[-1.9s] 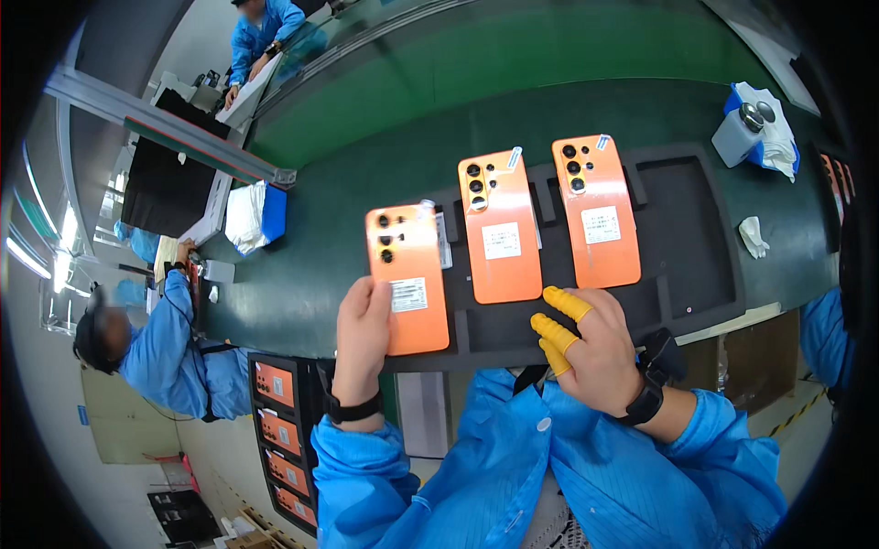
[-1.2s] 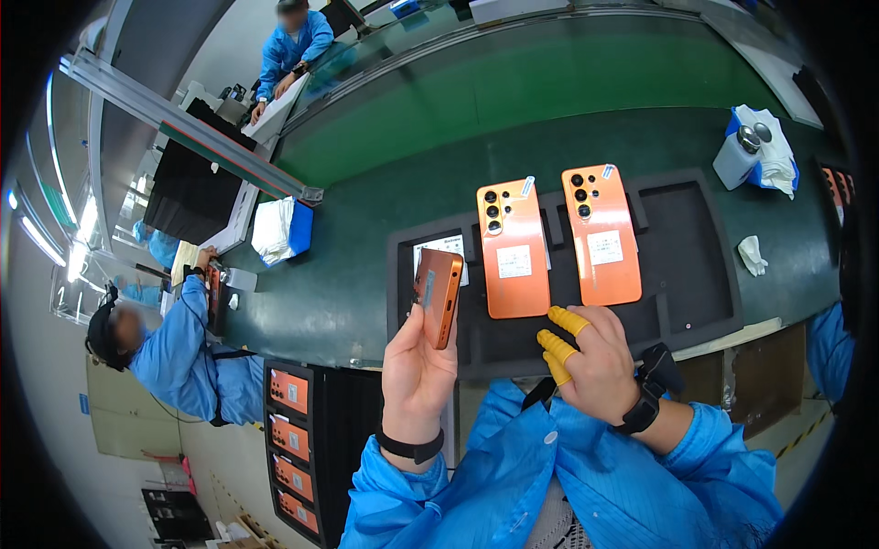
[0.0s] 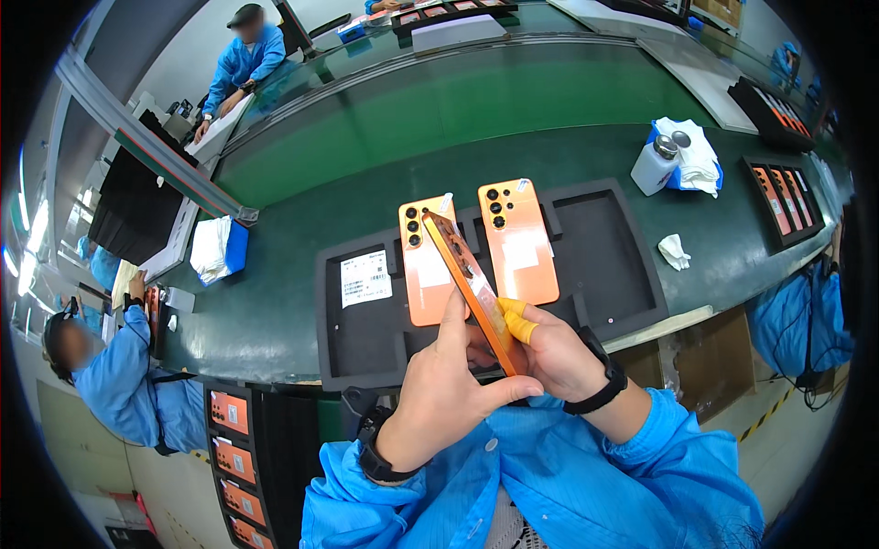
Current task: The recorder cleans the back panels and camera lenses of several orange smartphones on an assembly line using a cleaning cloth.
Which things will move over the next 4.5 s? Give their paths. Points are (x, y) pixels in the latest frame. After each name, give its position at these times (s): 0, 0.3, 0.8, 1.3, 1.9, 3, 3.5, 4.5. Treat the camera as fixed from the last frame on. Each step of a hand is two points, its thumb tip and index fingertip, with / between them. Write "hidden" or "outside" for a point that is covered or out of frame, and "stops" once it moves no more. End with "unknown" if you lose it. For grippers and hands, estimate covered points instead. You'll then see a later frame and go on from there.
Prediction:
orange smartphone: (474, 295) (478, 291) (466, 333) (358, 275) stops
clear protective films: hidden hidden hidden hidden hidden (459, 238) (507, 221) (677, 329)
left hand: (538, 387)/(461, 282) (492, 372)/(458, 308) (433, 349)/(434, 329) (336, 281)/(341, 271) (393, 340)/(340, 294) (445, 333)/(395, 280) (455, 334)/(421, 287) (502, 320)/(476, 284)
right hand: (506, 318)/(475, 307) (512, 324)/(495, 299) (507, 338)/(493, 310) (514, 249)/(500, 218) (385, 212)/(380, 209) (464, 212)/(446, 195) (532, 186)/(525, 170) (726, 327)/(719, 315)

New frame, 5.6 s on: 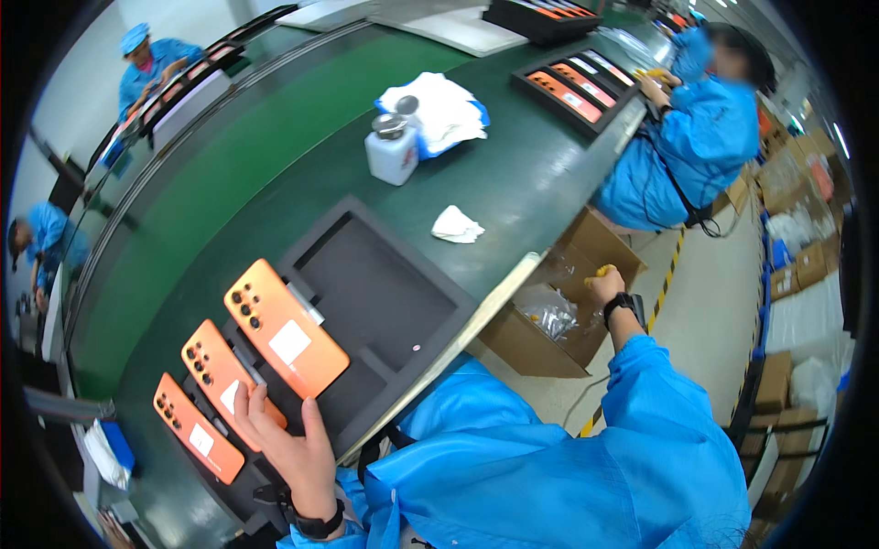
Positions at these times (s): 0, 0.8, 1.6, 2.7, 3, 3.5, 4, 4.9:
left hand: (303, 405)/(262, 386) (362, 518)/(369, 519) (405, 496)/(411, 482) (444, 504)/(448, 499) (446, 507)/(447, 505) (428, 523)/(427, 524) (441, 524)/(433, 526) (418, 495)/(420, 495)
right hand: (589, 280)/(599, 272) (456, 252)/(449, 220) (430, 245)/(416, 217) (493, 352)/(480, 348) (545, 334)/(537, 331) (557, 358)/(549, 356) (563, 359)/(555, 357) (576, 338)/(574, 341)

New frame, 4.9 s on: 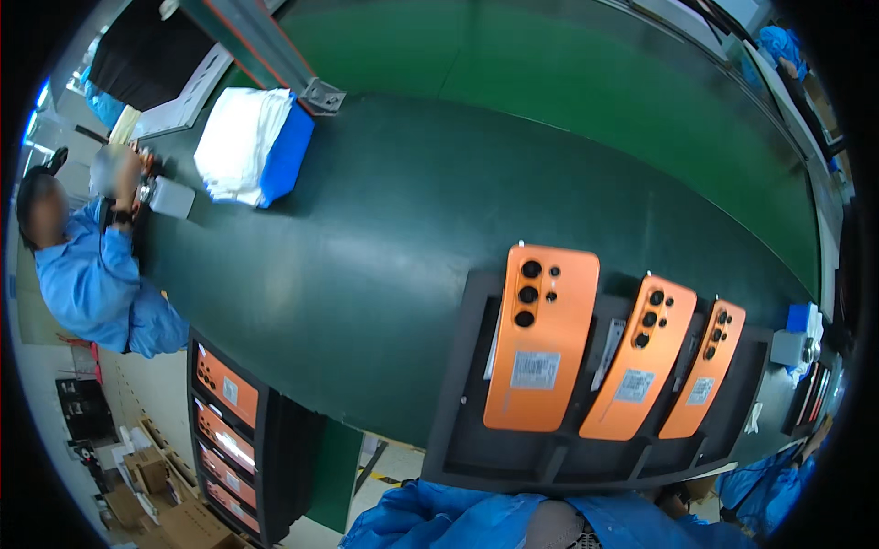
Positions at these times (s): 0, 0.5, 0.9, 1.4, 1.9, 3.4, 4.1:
black foam tray: (604, 384) (604, 384) (604, 384) (604, 384) (613, 376) (576, 327) (576, 327)
blue bin of white wipes: (805, 334) (805, 334) (805, 334) (805, 334) (805, 334) (800, 331) (785, 324)
left hand: (443, 441)/(439, 438) (429, 422)/(428, 420) (414, 396)/(422, 396) (396, 452)/(408, 445) (433, 378)/(434, 325) (497, 431)/(503, 413) (503, 428)/(503, 410)
right hand: (646, 484)/(642, 483) (641, 474)/(637, 472) (607, 459)/(605, 454) (616, 485)/(612, 471) (709, 415)/(728, 399) (779, 344)/(789, 334) (763, 340)/(770, 337)

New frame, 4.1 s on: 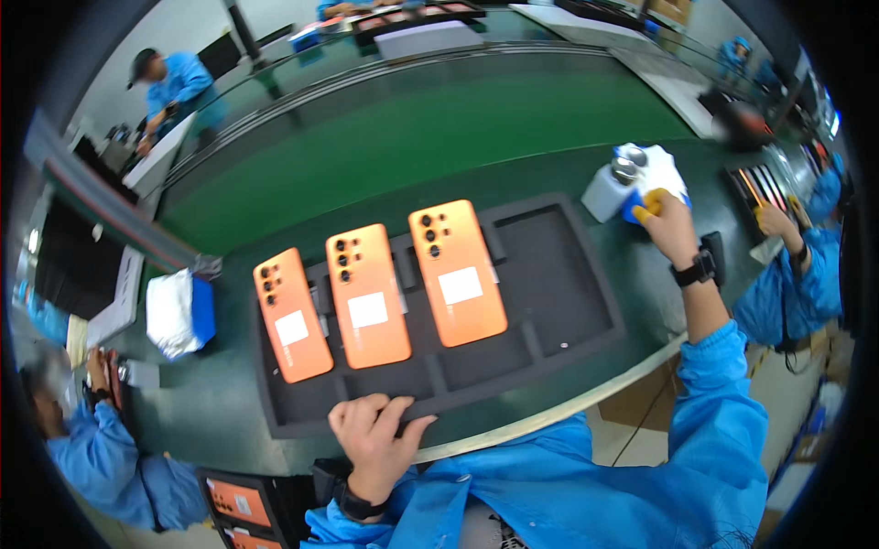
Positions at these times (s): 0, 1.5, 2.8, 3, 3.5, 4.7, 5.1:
white cleaning cloth: hidden (481, 371) (452, 268) (472, 261) (454, 284) (448, 220) (463, 219)
left hand: (429, 422)/(409, 405) (475, 405)/(472, 382) (509, 399)/(482, 344) (509, 399)/(485, 352) (507, 392)/(484, 346) unknown
right hand: (641, 213)/(650, 204) (511, 365)/(481, 350) (485, 279)/(479, 272) (488, 281)/(487, 280) (481, 282)/(462, 273) (467, 242)/(473, 247) (486, 240)/(473, 230)

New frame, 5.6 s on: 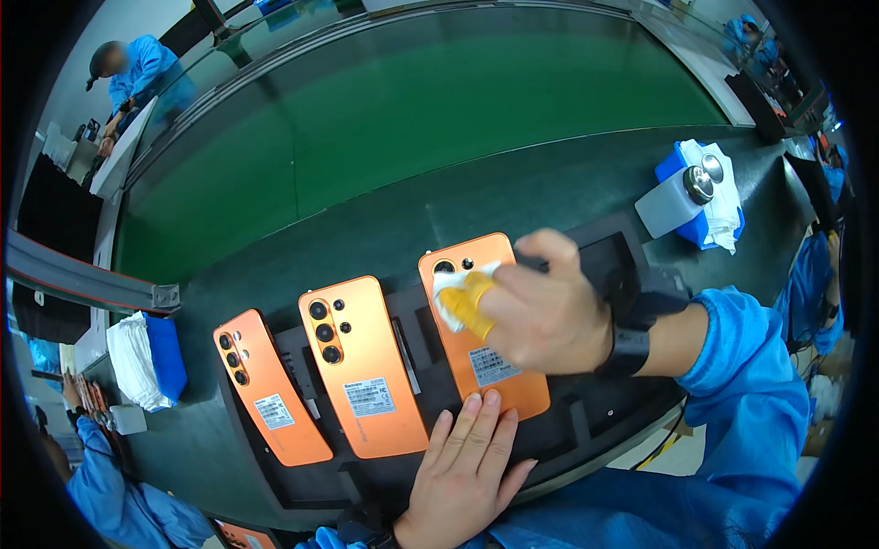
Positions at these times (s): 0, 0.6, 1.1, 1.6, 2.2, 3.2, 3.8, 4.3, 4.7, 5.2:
white cleaning cloth: (455, 294) (496, 232) (492, 228) (460, 267) (712, 165) (349, 312) (341, 334) (340, 260) (366, 313) (342, 331)
left hand: (529, 463)/(512, 414) (524, 466)/(513, 412) (524, 465)/(510, 422) (524, 466)/(512, 415) (519, 473)/(515, 435) (437, 464)/(410, 427) (435, 466)/(410, 429) stops
right hand: (496, 307)/(495, 305) (519, 268)/(525, 271) (523, 254)/(530, 261) (491, 306)/(498, 307) (723, 187)/(714, 184) (389, 340)/(374, 332) (388, 334)/(377, 335) (374, 287)/(378, 293) (397, 350)/(398, 345) (386, 328)/(394, 331)

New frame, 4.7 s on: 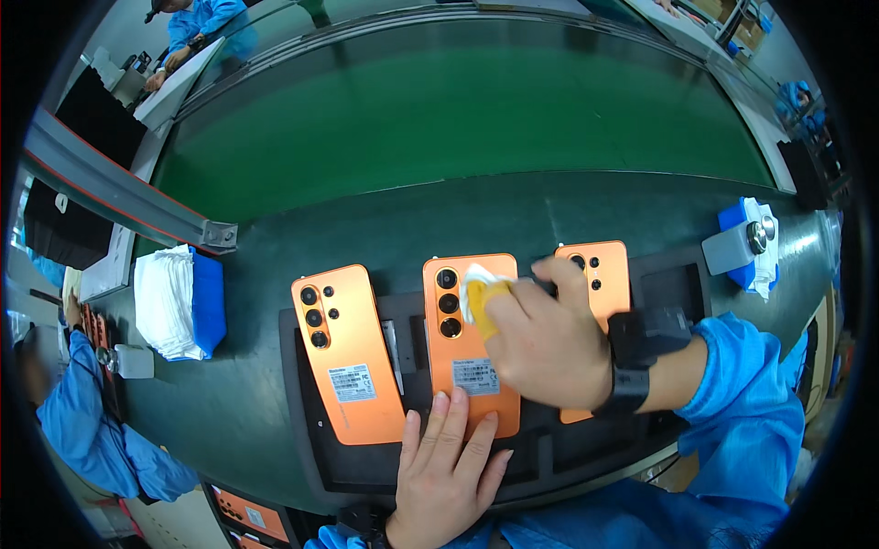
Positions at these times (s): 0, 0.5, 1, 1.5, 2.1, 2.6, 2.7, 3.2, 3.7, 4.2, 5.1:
white cleaning cloth: (477, 291) (452, 305) (437, 258) (502, 317) (418, 176) (338, 303) (343, 348) (329, 329) (343, 326) (333, 244) (354, 253)
left hand: (503, 456)/(492, 418) (502, 455)/(494, 418) (500, 456)/(488, 419) (502, 455)/(494, 418) (496, 462)/(479, 427) (444, 457)/(416, 424) (446, 458)/(419, 427) (446, 455)/(420, 426) (443, 457)/(418, 427) (440, 457)/(416, 428) (430, 455)/(410, 428)
right hand: (502, 333)/(505, 328) (502, 309)/(509, 313) (478, 283)/(476, 273) (530, 343)/(530, 333) (497, 189)/(433, 175) (381, 324)/(380, 329) (386, 350)/(374, 352) (364, 326)/(376, 328) (383, 348)/(373, 344) (357, 270)/(360, 266) (381, 284)/(385, 277)

